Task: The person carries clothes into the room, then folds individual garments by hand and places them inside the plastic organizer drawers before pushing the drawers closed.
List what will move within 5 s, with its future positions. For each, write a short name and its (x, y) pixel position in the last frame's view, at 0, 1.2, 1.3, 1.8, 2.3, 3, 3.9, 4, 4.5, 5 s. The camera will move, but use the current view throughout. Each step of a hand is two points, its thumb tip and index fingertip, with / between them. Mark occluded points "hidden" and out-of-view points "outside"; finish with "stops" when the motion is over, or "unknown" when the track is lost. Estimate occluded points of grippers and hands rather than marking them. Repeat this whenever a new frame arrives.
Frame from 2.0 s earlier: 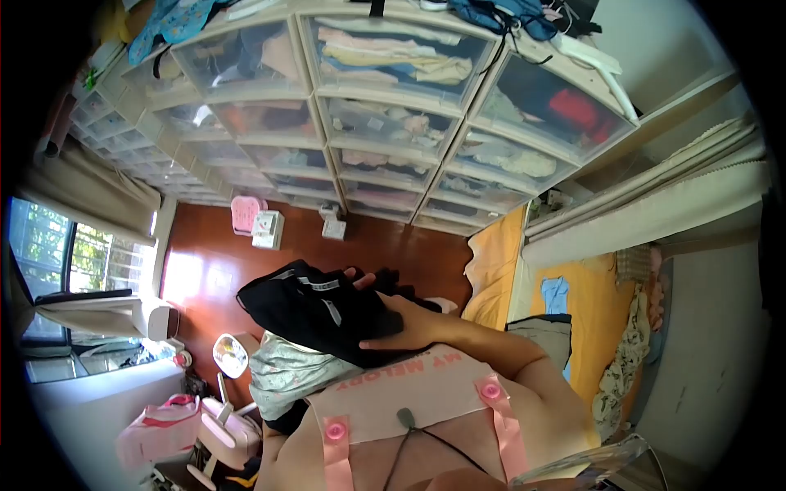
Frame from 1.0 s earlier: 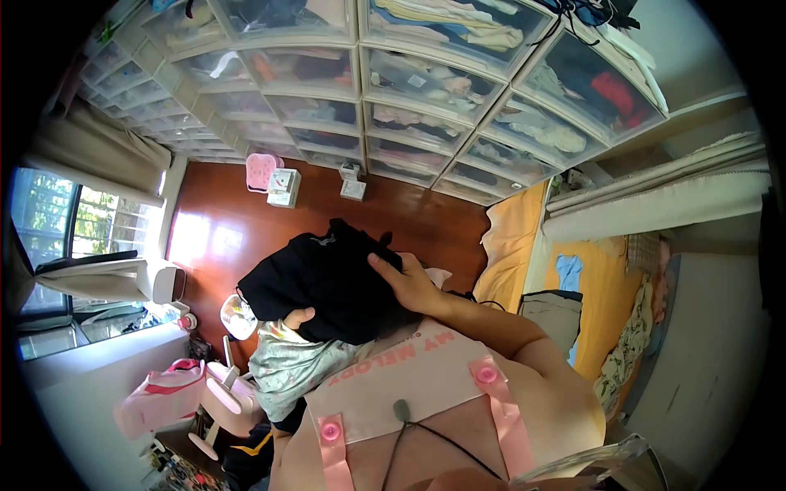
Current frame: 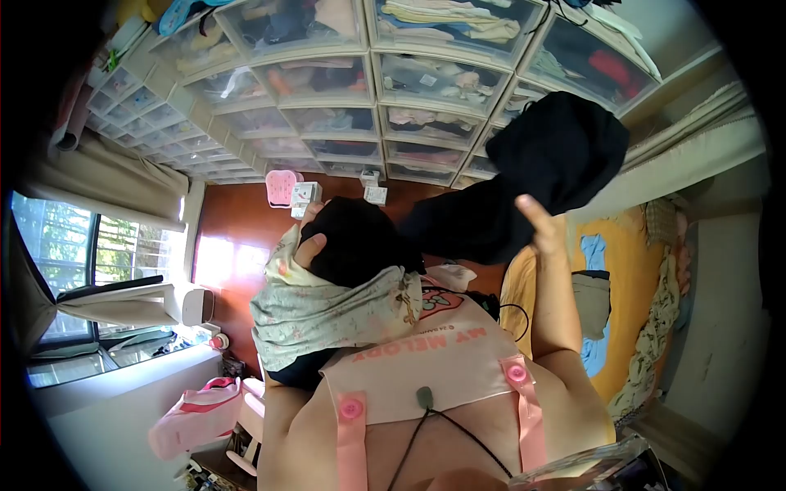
black garment: (491, 203) (643, 276) (652, 289) (611, 288) stops
grey floral pants: (325, 313) (431, 207) (447, 199) (479, 181) (480, 188) (618, 141) (467, 111) (457, 112) (391, 149) (358, 127)
cream cartoon-print pants: hidden (482, 238) (495, 232) (514, 218) (494, 148) (498, 174) (360, 169) (335, 174) (311, 173) (295, 177)
navy blue garment: (298, 371) (405, 272) (423, 262) (461, 244) (466, 254) (479, 239) (328, 234) (302, 240) (259, 220) (265, 237)
left hand: (315, 235)/(333, 206) (431, 124)/(484, 145) (447, 120)/(498, 145) (503, 113)/(533, 131) (521, 129)/(537, 145) (536, 147)/(533, 146) (408, 132)/(415, 125) (382, 134)/(391, 133) (355, 144)/(358, 140) (357, 128)/(357, 120)
right hand: (520, 198)/(522, 169) (687, 293)/(687, 296) (689, 304)/(687, 308) (614, 208)/(605, 197) (518, 196)/(519, 176) (644, 131)/(635, 120) (530, 77)/(513, 84) (527, 75)/(510, 78) (379, 127)/(370, 134) (471, 53)/(464, 53)

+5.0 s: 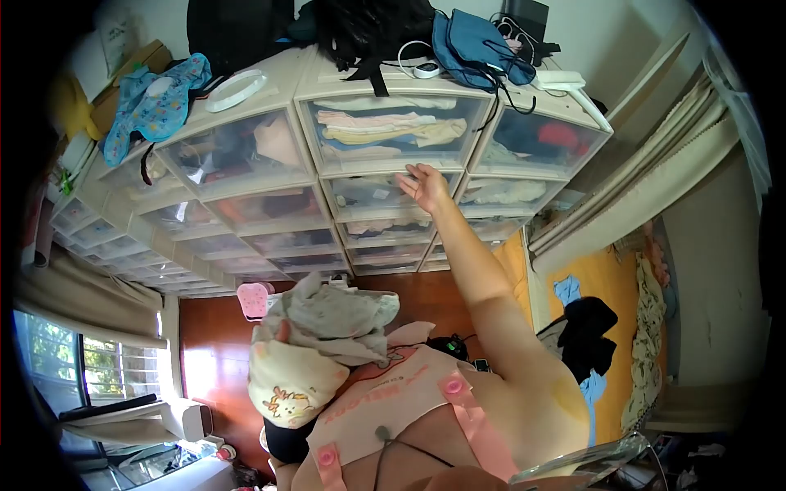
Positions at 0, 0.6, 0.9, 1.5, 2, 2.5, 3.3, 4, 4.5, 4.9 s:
grey floral pants: (334, 319) (320, 349) (318, 339) (381, 279) (395, 319) (392, 307) (405, 340) (370, 304) (402, 332) (432, 405)
cream cartoon-print pants: (292, 383) (278, 421) (266, 410) (266, 372) (292, 385) (290, 382) (287, 380) (299, 377) (271, 373) (280, 362)
navy blue garment: (287, 442) (299, 455) (287, 437) (283, 419) (268, 430) (267, 431) (273, 433) (274, 423) stops
clear plastic drawer: (393, 130) (393, 168) (402, 217) stops
left hand: (333, 321)/(331, 311) (309, 360)/(303, 348) (284, 346)/(276, 332) (269, 382)/(259, 367) (365, 336)/(348, 299) (301, 313)/(304, 302) (356, 353)/(353, 342) (373, 335)/(367, 306) (357, 340)/(359, 321) (370, 368)/(378, 349)
right hand: (420, 165)/(413, 164) (420, 204)/(417, 203) (413, 260)/(407, 260) (490, 241)/(481, 234) (392, 327)/(375, 311) (489, 305)/(463, 277) (481, 347)/(467, 333) (391, 317)/(388, 275) (435, 382)/(399, 359) (460, 384)/(419, 352)

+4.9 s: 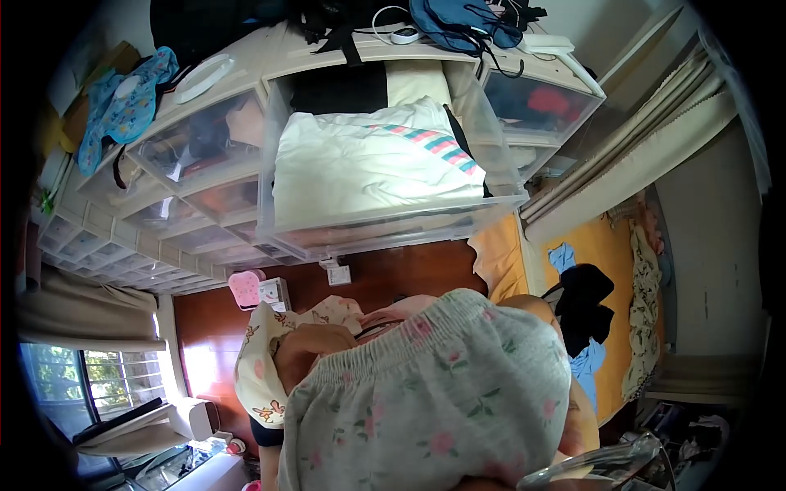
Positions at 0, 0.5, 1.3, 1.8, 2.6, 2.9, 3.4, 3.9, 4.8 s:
grey floral pants: (430, 399) (431, 396) (344, 289) (350, 310) (389, 93) (390, 86) (416, 87) stops
cream cartoon-print pants: (264, 366) (263, 366) (274, 374) (262, 367) (260, 368) (267, 363) (254, 343) (247, 339) (315, 343)
navy blue garment: (265, 431) (267, 432) (266, 429) (260, 421) (259, 432) (263, 427) (251, 405) (255, 404) (261, 408)
left hand: (360, 364)/(368, 342) (349, 384)/(358, 361) (342, 340)/(312, 305) (301, 307)/(308, 267) (281, 306)/(323, 297) (290, 304)/(330, 295) (321, 302)/(311, 273) (270, 299)/(277, 271) (345, 383)/(342, 341)
right hand: (459, 375)/(412, 343) (457, 368)/(406, 321) (356, 293)/(333, 268) (374, 323)/(350, 282) (420, 90)/(413, 81) (417, 85)/(409, 69) (366, 189)/(340, 161) (279, 319)/(269, 310) (359, 288)/(335, 297)

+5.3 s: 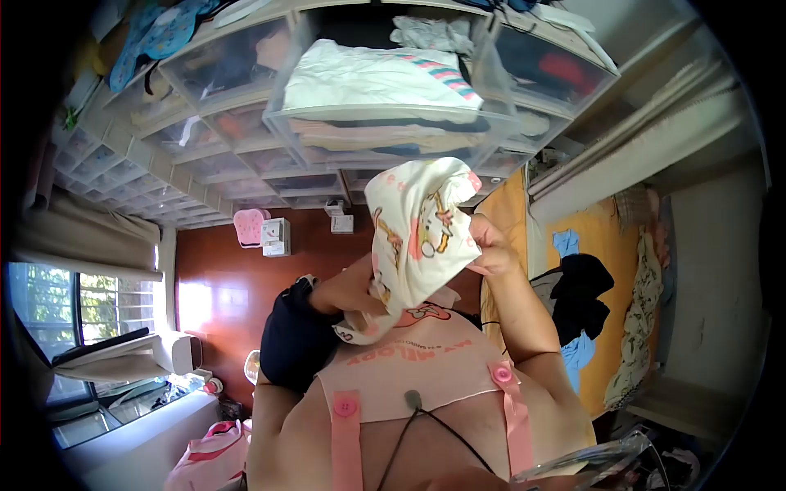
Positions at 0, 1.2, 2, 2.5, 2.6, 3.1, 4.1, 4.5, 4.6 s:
cream cartoon-print pants: (415, 239) (484, 324) (475, 270) (489, 259) (496, 258) (566, 299) (580, 300) (585, 305) (568, 302)
navy blue garment: (295, 341) (368, 403) (364, 393) (366, 392) (368, 395) (381, 401) (430, 402) (422, 403) (413, 400)
left hand: (389, 313)/(412, 250) (444, 337)/(456, 307) (379, 275)/(354, 268) (364, 270)/(344, 256) (367, 272)/(348, 259) (426, 311)/(418, 295) (461, 285)/(458, 280) (458, 309)/(438, 318) (450, 311)/(424, 321)
right hand: (467, 263)/(449, 235) (497, 304)/(493, 291) (557, 230)/(569, 220) (573, 221)/(582, 218) (578, 226)/(587, 220) (662, 289)/(656, 271) (652, 286)/(651, 289) (657, 274)/(653, 275) (634, 264)/(633, 261)

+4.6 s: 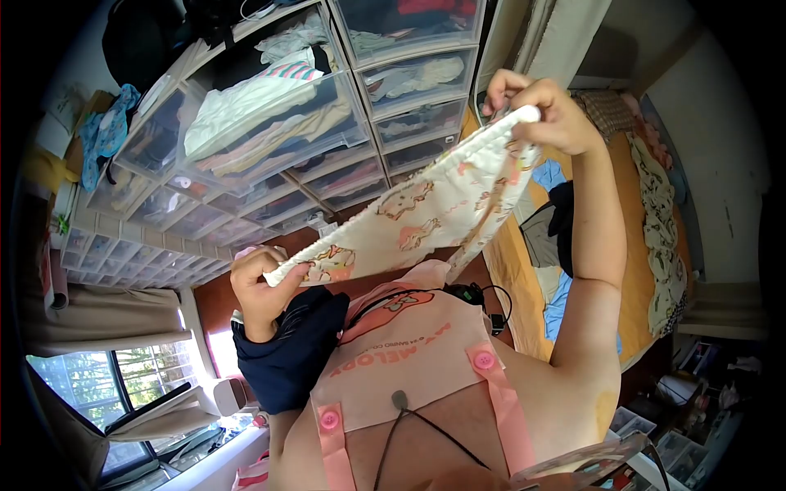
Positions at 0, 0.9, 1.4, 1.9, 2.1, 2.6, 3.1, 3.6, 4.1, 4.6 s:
cream cartoon-print pants: (424, 211) (379, 210) (358, 201) (335, 207) (340, 218) (340, 215) (325, 207) (344, 188) (322, 210) (316, 221)
navy blue garment: (290, 354) (278, 362) (288, 350) (293, 350) (295, 350) (289, 348) (282, 345) (299, 335) (289, 337) (281, 344)
left hand: (305, 262)/(279, 276) (254, 258)/(248, 277) (264, 214)/(263, 224) (317, 207)/(297, 173) (325, 204)/(298, 174) (295, 208)/(292, 193) (249, 219)/(226, 195) (303, 214)/(321, 196) (245, 208)/(275, 189) (219, 224)/(246, 208)
right hand: (513, 132)/(518, 132) (499, 126)/(510, 125) (410, 124)/(418, 123) (318, 188)/(317, 164) (310, 201)/(303, 175) (361, 184)/(355, 166) (336, 155)/(330, 146) (370, 127)/(362, 117) (389, 209)/(380, 206) (379, 207)/(368, 192)

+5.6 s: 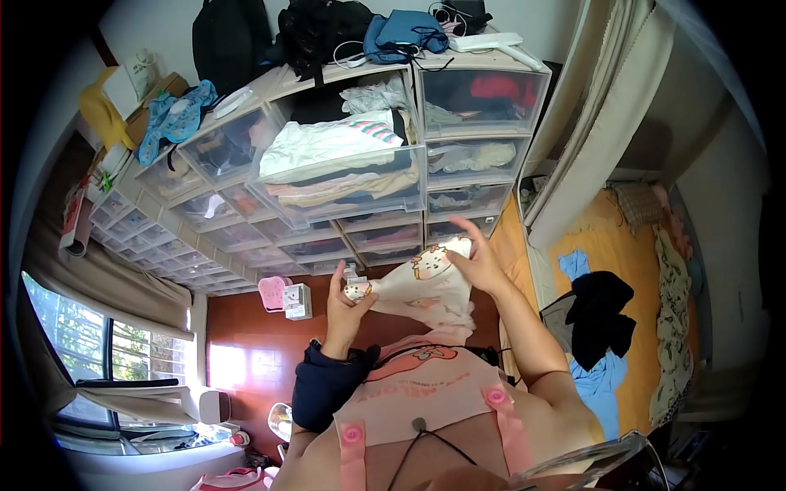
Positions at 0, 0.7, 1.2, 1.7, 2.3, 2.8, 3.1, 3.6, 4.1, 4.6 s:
cream cartoon-print pants: (418, 288) (403, 290) (407, 298) (407, 283) (414, 298) (417, 285) (404, 295) (382, 295) (330, 255) (329, 140)
navy blue garment: (328, 384) (315, 383) (327, 387) (327, 382) (327, 386) (324, 385) (320, 379) (300, 366) (253, 321) (212, 291)
left hand: (372, 294)/(347, 263) (351, 297)/(349, 289) (389, 346)/(394, 301) (349, 276)/(376, 268) (385, 312)/(385, 289) (400, 315)/(395, 291) (391, 311)/(388, 299) (350, 274)/(350, 261) (323, 288)/(326, 242) (259, 243)/(274, 220)
right hand: (449, 252)/(451, 218) (459, 271)/(456, 263) (445, 253)/(433, 247) (465, 266)/(421, 280) (432, 307)/(418, 281) (423, 305)/(428, 258) (429, 311)/(420, 277) (386, 302)/(377, 282) (347, 254)/(341, 227) (331, 139)/(336, 126)

